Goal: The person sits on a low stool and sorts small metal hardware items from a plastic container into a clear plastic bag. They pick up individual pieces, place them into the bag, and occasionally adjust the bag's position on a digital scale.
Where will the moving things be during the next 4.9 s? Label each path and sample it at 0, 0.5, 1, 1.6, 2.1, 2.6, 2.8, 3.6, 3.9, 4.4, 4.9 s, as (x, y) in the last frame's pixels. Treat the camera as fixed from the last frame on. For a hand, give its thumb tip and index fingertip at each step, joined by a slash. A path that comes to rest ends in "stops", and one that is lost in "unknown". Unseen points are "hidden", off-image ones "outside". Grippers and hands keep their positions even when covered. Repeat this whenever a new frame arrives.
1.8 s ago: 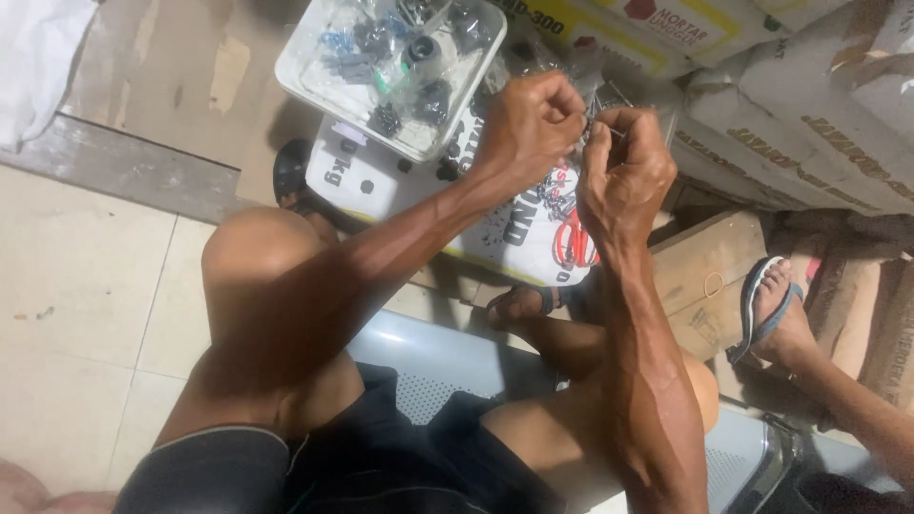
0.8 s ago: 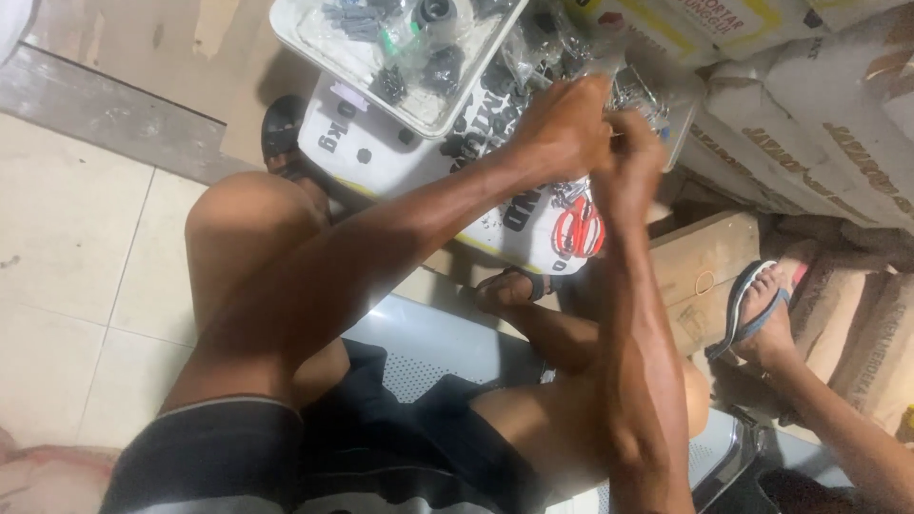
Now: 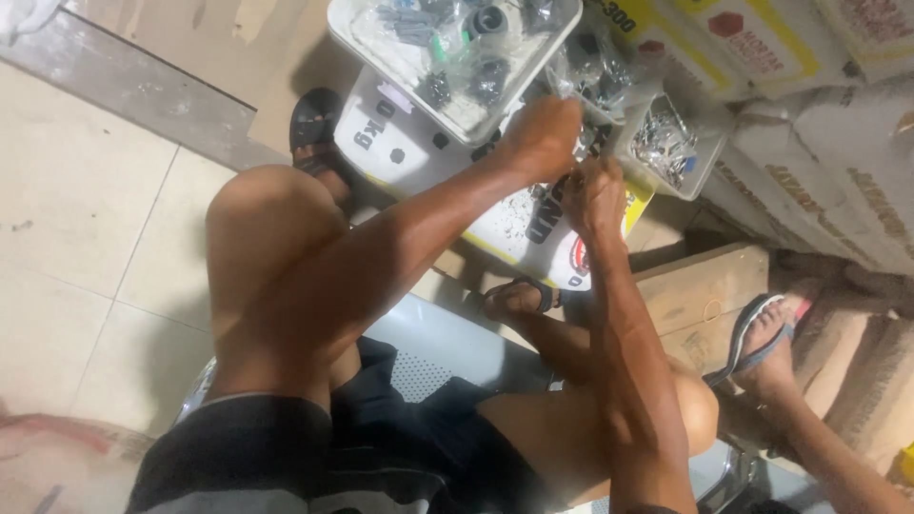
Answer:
small metal screw: hidden (654, 154) (676, 177) (716, 174) (710, 155) (699, 143) (649, 135) hidden hidden hidden hidden
left hand: (570, 152)/(589, 126) (530, 147)/(541, 144) (526, 149)/(530, 147) (652, 125)/(656, 130) (682, 117)/(681, 112) (672, 128)/(679, 147) (642, 134)/(659, 126) (538, 183)/(535, 173) (526, 184)/(521, 185) (548, 172)/(545, 177) (616, 138)/(619, 135)
right hand: (586, 169)/(575, 180) (654, 164)/(652, 149) (684, 186)/(677, 173) (725, 185)/(729, 174) (727, 166)/(722, 155) (688, 147)/(705, 139) (646, 143)/(646, 147) (576, 190)/(576, 189) (591, 185)/(583, 178) (666, 168)/(663, 160) (646, 174)/(645, 163)

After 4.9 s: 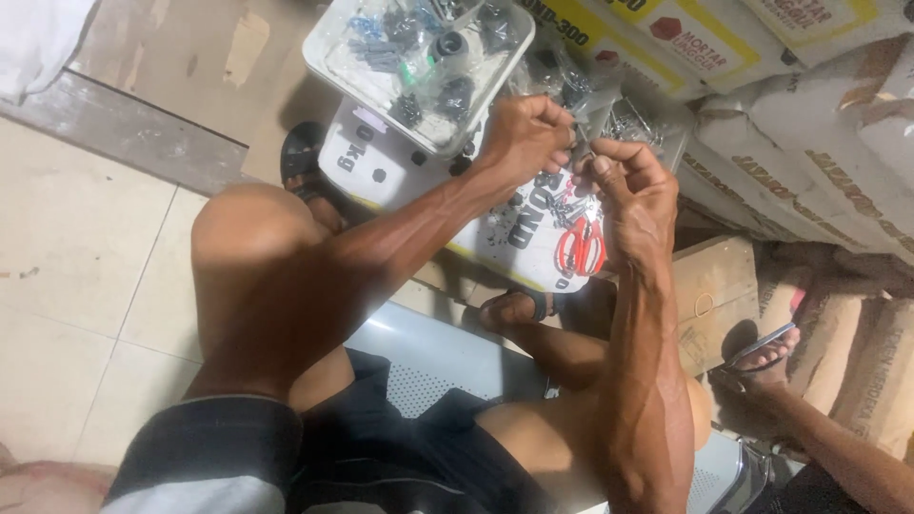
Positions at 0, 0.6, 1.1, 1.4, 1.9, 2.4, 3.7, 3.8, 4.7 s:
small metal screw: (587, 151) (571, 138) (555, 171) hidden hidden hidden hidden hidden hidden
small metal screw: hidden hidden hidden hidden (592, 172) (606, 158) hidden hidden hidden
left hand: (570, 133)/(572, 129) (568, 140)/(578, 144) (505, 192)/(505, 191) (515, 198)/(517, 199) (537, 179)/(541, 178) (576, 134)/(579, 132) (487, 195)/(491, 192) stops
right hand: (594, 158)/(594, 149) (579, 140)/(575, 145) (553, 175)/(563, 173) (554, 206)/(555, 201) (587, 179)/(581, 173) (625, 168)/(620, 163) (569, 190)/(567, 187) (565, 203)/(558, 200) (567, 185)/(572, 177)

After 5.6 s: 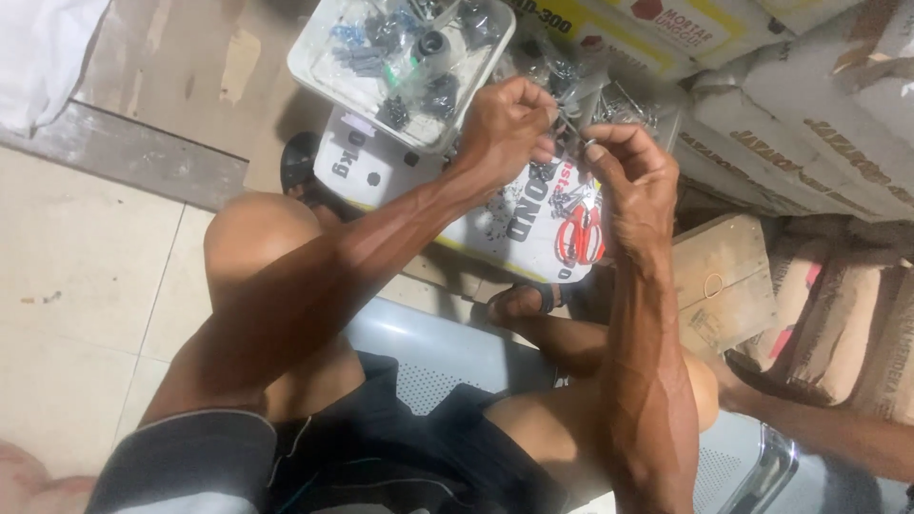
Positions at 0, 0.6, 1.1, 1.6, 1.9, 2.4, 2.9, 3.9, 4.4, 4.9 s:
small metal screw: hidden hidden hidden hidden hidden hidden (612, 156) (578, 137) (570, 140) (549, 167)
left hand: (556, 107)/(555, 110) (553, 112)/(559, 112) (547, 134)/(562, 138) (489, 194)/(490, 187) (486, 165)/(485, 141) (515, 135)/(509, 128) (536, 133)/(533, 155) (566, 123)/(572, 117) (559, 141)/(568, 144) (494, 188)/(493, 181)
right hand: (586, 149)/(586, 137) (579, 143)/(573, 136) (561, 147)/(565, 136) (568, 170)/(570, 164) (555, 209)/(553, 206) (556, 198)/(550, 195) (616, 161)/(616, 159) (595, 153)/(593, 143) (569, 145)/(573, 145) (548, 173)/(554, 168)

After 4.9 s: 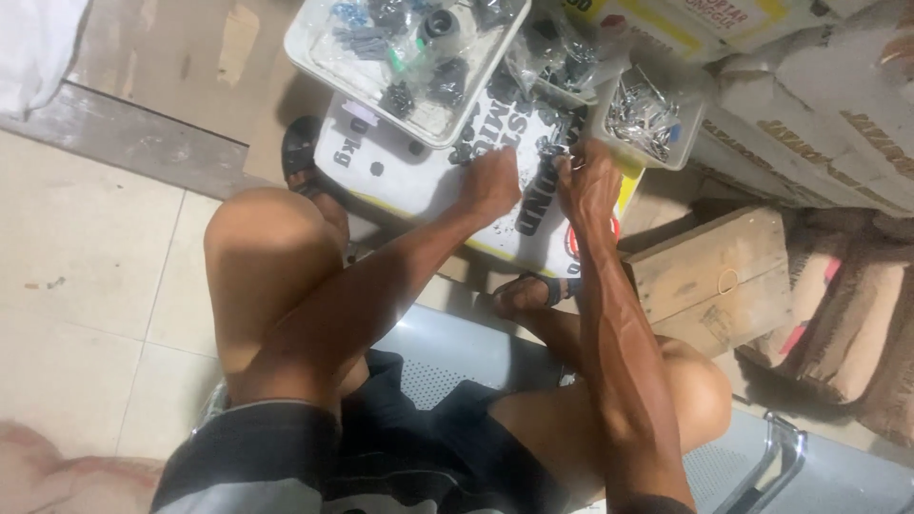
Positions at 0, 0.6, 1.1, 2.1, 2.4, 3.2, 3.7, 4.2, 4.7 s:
small metal screw: hidden hidden hidden (600, 126) (605, 130) (605, 133) (568, 145) hidden hidden
left hand: (506, 178)/(505, 170) (530, 101)/(529, 100) (520, 120)/(513, 118) (588, 116)/(584, 110) (589, 108)/(590, 101) (597, 128)/(608, 136) (562, 142)/(566, 129) (486, 204)/(484, 197) (480, 193)/(456, 155)
right hand: (564, 161)/(571, 157) (580, 181)/(580, 188) (590, 183)/(577, 178) (614, 149)/(619, 144) (617, 142)/(621, 139) (607, 137)/(608, 137) (580, 149)/(578, 146) (591, 170)/(587, 164) (577, 200)/(576, 190)

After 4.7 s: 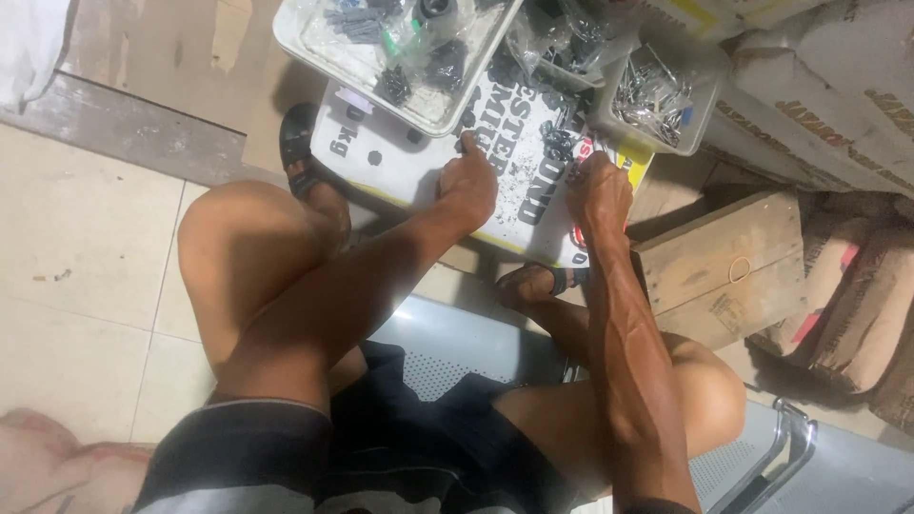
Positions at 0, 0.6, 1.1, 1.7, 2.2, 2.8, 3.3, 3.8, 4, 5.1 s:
small metal screw: hidden (577, 172) (581, 152) (578, 142) (578, 144) (560, 141) hidden hidden hidden hidden
small metal screw: hidden hidden hidden hidden hidden hidden hidden hidden (578, 176) (565, 144)
left hand: (481, 181)/(456, 142) (491, 146)/(492, 145) (499, 145)/(498, 147) (502, 131)/(505, 136) (529, 136)/(534, 132) (550, 135)/(561, 131) (483, 151)/(487, 150) (499, 137)/(504, 139) (514, 142)/(515, 149) (541, 130)/(549, 133)
right hand: (582, 186)/(581, 176) (580, 179)/(568, 169) (588, 169)/(578, 151) (584, 150)/(585, 134) (582, 137)/(583, 134) (562, 142)/(563, 138) (571, 159)/(577, 159) (597, 179)/(593, 177) (579, 183)/(575, 177) (574, 147)/(572, 136)

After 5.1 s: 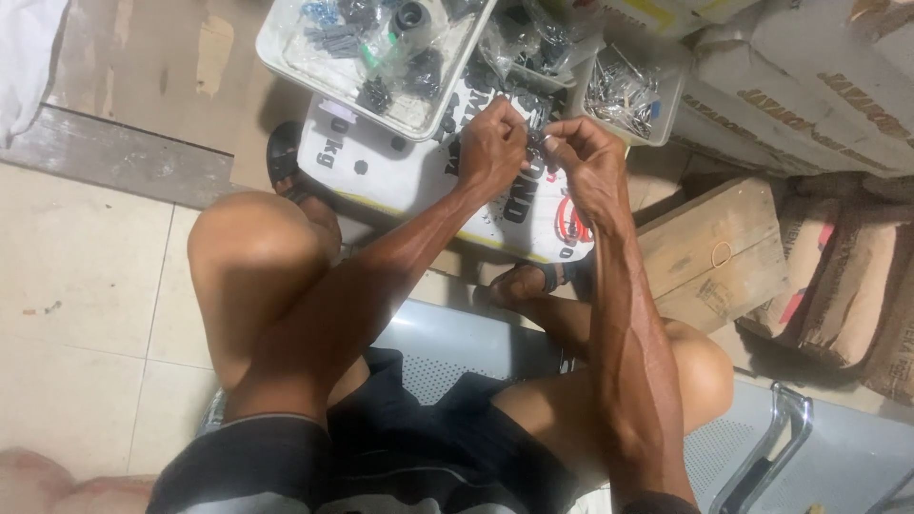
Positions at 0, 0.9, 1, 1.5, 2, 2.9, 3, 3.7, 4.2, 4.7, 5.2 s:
small metal screw: (540, 138) (553, 154) hidden hidden hidden hidden hidden hidden hidden hidden hidden
small metal screw: hidden hidden hidden hidden hidden (638, 125) (632, 128) (568, 115) (553, 140) hidden hidden
left hand: (518, 127)/(525, 129) (505, 155)/(508, 152) (496, 152)/(498, 152) (482, 105)/(487, 95) (486, 98)/(491, 82) (552, 118)/(562, 118) (555, 123)/(561, 124) (559, 113)/(563, 120) (510, 209)/(507, 212) (482, 140)/(480, 129) (483, 149)/(484, 132)
right hand: (549, 140)/(546, 129) (553, 161)/(554, 152) (559, 157)/(558, 147) (593, 148)/(573, 127) (586, 145)/(575, 148) (633, 129)/(646, 110) (622, 132)/(643, 119) (576, 123)/(575, 121) (556, 144)/(556, 138) (576, 190)/(572, 191) (557, 186)/(555, 181)

